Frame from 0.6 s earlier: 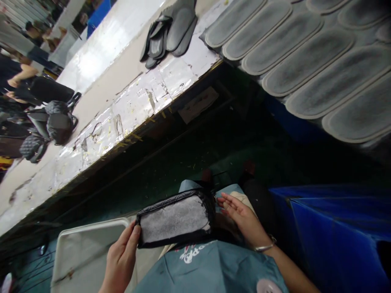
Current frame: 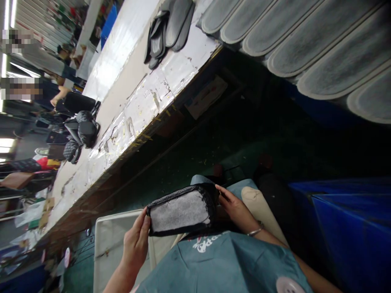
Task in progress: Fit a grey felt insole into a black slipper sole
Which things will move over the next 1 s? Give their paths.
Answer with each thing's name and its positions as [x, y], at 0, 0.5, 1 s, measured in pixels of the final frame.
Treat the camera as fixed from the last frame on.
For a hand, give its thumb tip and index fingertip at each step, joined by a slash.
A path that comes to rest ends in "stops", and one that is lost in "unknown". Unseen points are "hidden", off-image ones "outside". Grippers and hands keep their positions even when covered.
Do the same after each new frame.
left hand: [149, 220]/[148, 209] [150, 219]/[153, 214] [146, 220]/[155, 203]
right hand: [218, 196]/[215, 185] [215, 195]/[212, 185] [228, 210]/[222, 187]

